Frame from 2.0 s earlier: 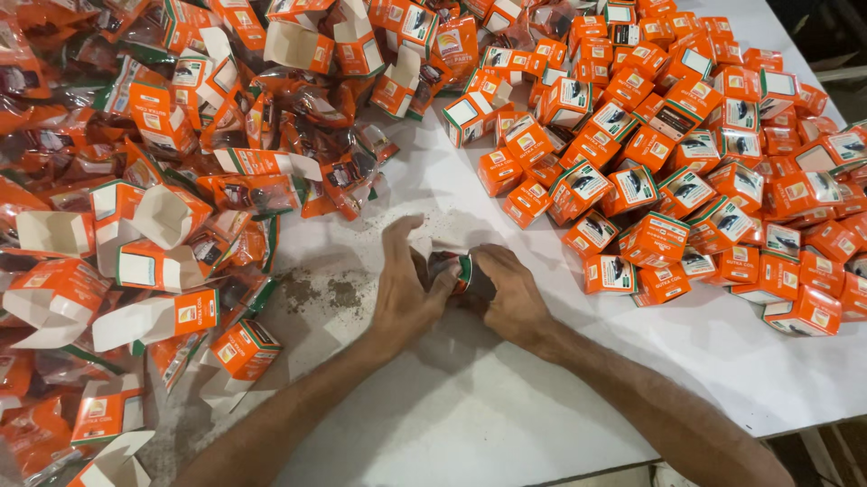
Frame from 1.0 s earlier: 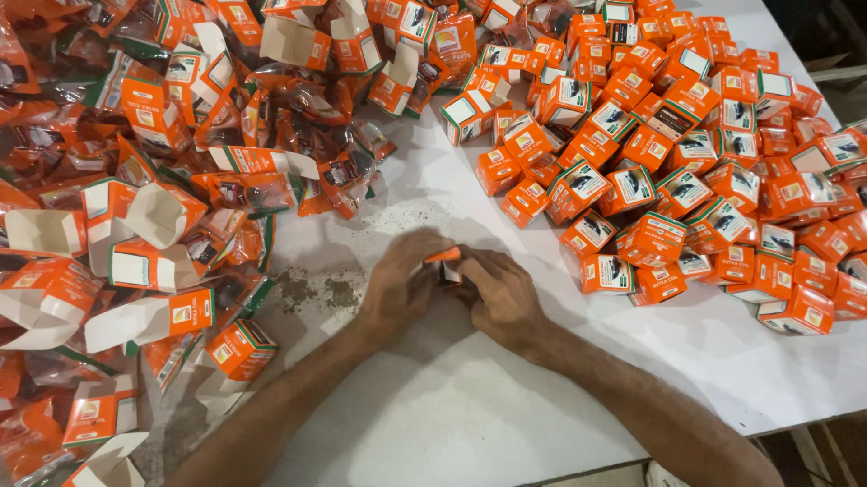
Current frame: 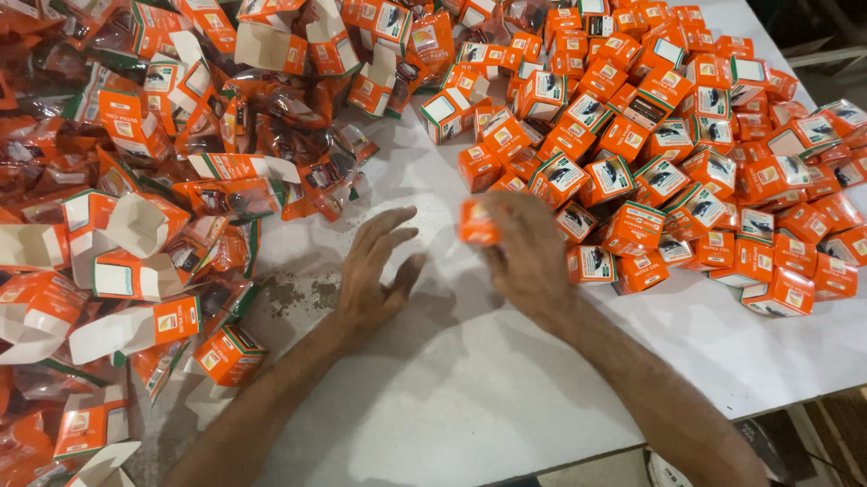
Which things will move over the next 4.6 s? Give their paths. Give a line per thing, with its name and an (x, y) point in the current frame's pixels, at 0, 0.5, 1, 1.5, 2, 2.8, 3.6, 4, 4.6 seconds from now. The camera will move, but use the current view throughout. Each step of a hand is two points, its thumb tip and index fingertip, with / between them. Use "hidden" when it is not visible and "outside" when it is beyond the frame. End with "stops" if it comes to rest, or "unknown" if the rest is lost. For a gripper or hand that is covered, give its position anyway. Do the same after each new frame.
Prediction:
small orange carton: (480, 223) (636, 187) stops
small orange carton: (444, 114) (442, 160) (451, 306) (449, 321) (453, 319) (464, 298) (473, 301) (472, 304) hidden
orange plastic parts packet: (325, 185) (325, 185) (373, 276) (430, 382) (457, 342) (466, 314) hidden hidden hidden
left hand: (417, 272)/(410, 248) (445, 179)/(426, 149) (382, 237)/(370, 194) (427, 345)/(412, 358) (441, 318)/(445, 301) (441, 287)/(456, 281) (461, 312)/(458, 299) (471, 332)/(463, 314) (466, 315)/(468, 290)
right hand: (481, 249)/(487, 211) (458, 290)/(455, 246) (459, 326)/(462, 275) (467, 337)/(460, 291) (463, 330)/(463, 286) (492, 318)/(473, 280) (476, 314)/(486, 292) (480, 319)/(475, 270) outside

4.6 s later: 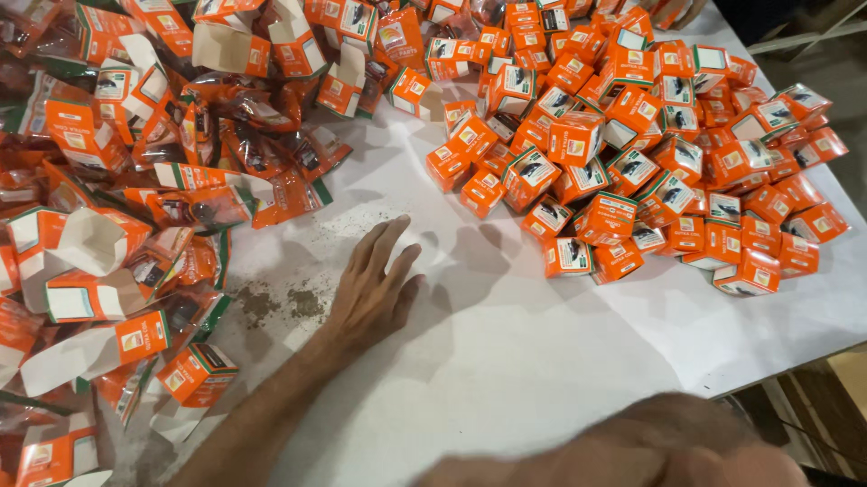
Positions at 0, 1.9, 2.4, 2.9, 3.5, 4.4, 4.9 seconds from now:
small orange carton: (413, 93) (413, 93) (414, 91) (443, 195) (439, 226) (435, 241) (422, 239)
orange plastic parts packet: (289, 199) (289, 199) (289, 199) (289, 199) (308, 163) (431, 263) (425, 238)
left hand: (418, 280)/(416, 250) (417, 282)/(414, 248) (392, 122)/(401, 83) (417, 234)/(405, 187) (365, 205)/(359, 169) (426, 266)/(422, 254) (421, 258)/(420, 234)

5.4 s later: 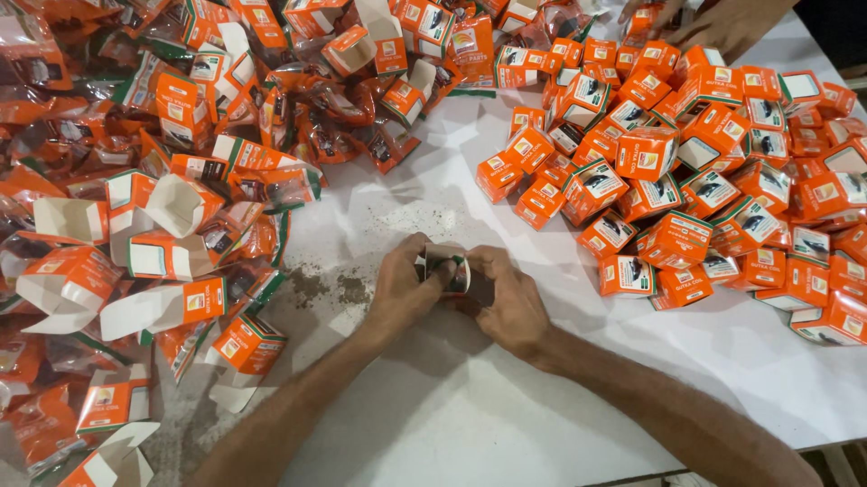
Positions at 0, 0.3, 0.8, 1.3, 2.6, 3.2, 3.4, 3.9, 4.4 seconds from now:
small orange carton: (448, 272) (444, 271) (445, 272) (457, 271) (498, 212) stops
small orange carton: hidden hidden hidden hidden (453, 256) (441, 279) (443, 279) (444, 286) (449, 275)
orange plastic parts packet: hidden hidden hidden hidden hidden (372, 223) (336, 216) (387, 235) (454, 283)
orange plastic parts packet: hidden hidden hidden hidden hidden (379, 189) (370, 203) stops
left hand: (450, 266)/(446, 257) (421, 272)/(443, 261) (435, 264)/(435, 260) (448, 289)/(445, 271) (395, 154)/(392, 117) (376, 249)/(360, 187) (338, 237)/(317, 202) (388, 263)/(383, 236) (436, 303)/(445, 266)
right hand: (461, 304)/(465, 254) (474, 303)/(455, 267) (470, 298)/(457, 268) (463, 297)/(477, 260) (445, 290)/(458, 229) (437, 309)/(442, 262) (437, 309)/(445, 259) (441, 318)/(449, 269) (462, 307)/(454, 261)

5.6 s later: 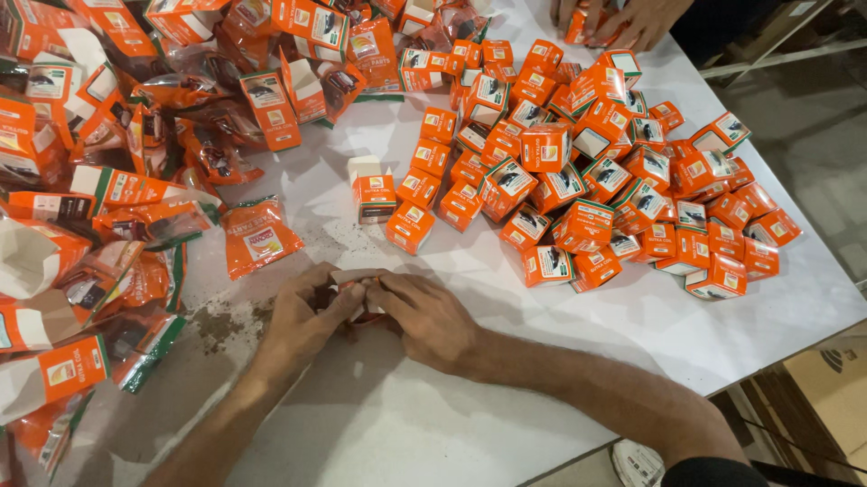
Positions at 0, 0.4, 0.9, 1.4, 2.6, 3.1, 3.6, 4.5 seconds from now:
small orange carton: (360, 298) (378, 300) (387, 295) (443, 203) hidden hidden hidden hidden
small orange carton: (271, 110) (271, 110) (271, 110) (271, 110) hidden (317, 184) (366, 309) (389, 318)
small orange carton: (303, 91) (303, 91) (303, 91) (303, 91) hidden (307, 135) (317, 146) (317, 146)
orange plastic parts packet: (259, 237) (259, 237) (259, 237) (259, 237) hidden (237, 238) (388, 327) (370, 304)
left hand: (353, 290)/(359, 291) (377, 323)/(373, 290) (363, 332)/(367, 310) (349, 302)/(335, 275) (352, 268)/(327, 272) (273, 237)/(252, 220) (388, 349)/(397, 342) (369, 325)/(372, 301)
right hand: (388, 323)/(370, 289) (401, 320)/(391, 270) (402, 322)/(389, 269) (427, 240)/(450, 195) (273, 109)/(229, 80) (321, 214)/(329, 165) (392, 298)/(370, 273) (390, 348)/(372, 269)

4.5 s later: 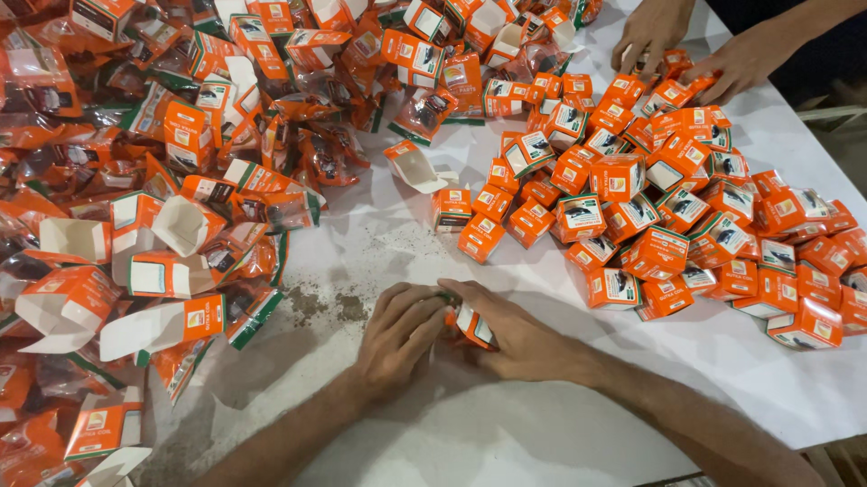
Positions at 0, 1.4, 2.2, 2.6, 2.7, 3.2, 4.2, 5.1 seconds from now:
small orange carton: (470, 325) (449, 318) (465, 328) (465, 320) (465, 319) (426, 268) hidden hidden
small orange carton: (413, 166) (413, 166) (413, 166) (413, 166) (413, 166) (413, 166) (413, 166) (491, 265)
left hand: (440, 333)/(447, 311) (450, 334)/(450, 296) (447, 343)/(468, 308) (460, 338)/(453, 331) (460, 344)/(453, 332) (430, 287)/(420, 262) (561, 226)/(549, 141) (333, 243)/(324, 195)
right hand: (455, 359)/(447, 282) (455, 314)/(435, 288) (483, 326)/(456, 291) (484, 300)/(447, 295) (483, 292)/(446, 296) (464, 337)/(458, 269) (659, 304)/(784, 243) (480, 294)/(494, 243)

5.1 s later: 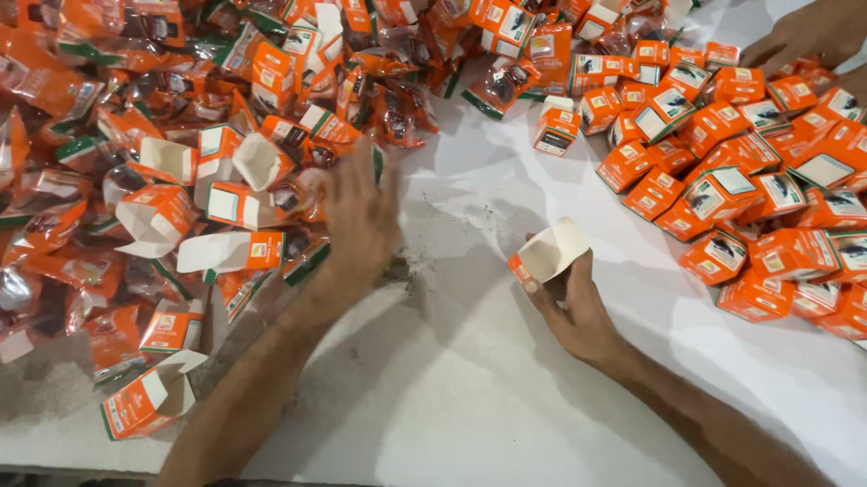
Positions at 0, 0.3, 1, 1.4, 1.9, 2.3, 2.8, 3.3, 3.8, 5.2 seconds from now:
small orange carton: (546, 254) (526, 273) (508, 277) (510, 289) (500, 284) (499, 285) (509, 291) (509, 282) (607, 203) (607, 203)
small orange carton: (335, 129) (365, 126) (366, 198) (366, 198) (366, 198) (366, 198) (366, 198) (366, 198) (495, 288) (518, 306)
orange plastic parts packet: hidden (374, 176) (514, 305) (521, 294) (508, 288) hidden hidden hidden hidden hidden
left hand: (391, 205)/(391, 155) (367, 191)/(365, 159) (497, 309)/(512, 285) (510, 289)/(515, 271) (502, 276)/(487, 272) (490, 276)/(493, 281) (495, 313)/(504, 293) (472, 307)/(497, 285) (458, 297)/(468, 277) (485, 318)/(487, 293)
right hand: (529, 281)/(554, 232) (513, 301)/(529, 249) (522, 320)/(517, 274) (514, 321)/(513, 273) (525, 322)/(520, 268) (526, 324)/(509, 281) (525, 316)/(535, 283) (524, 310)/(521, 249) (528, 294)/(527, 250) (504, 338)/(546, 267)

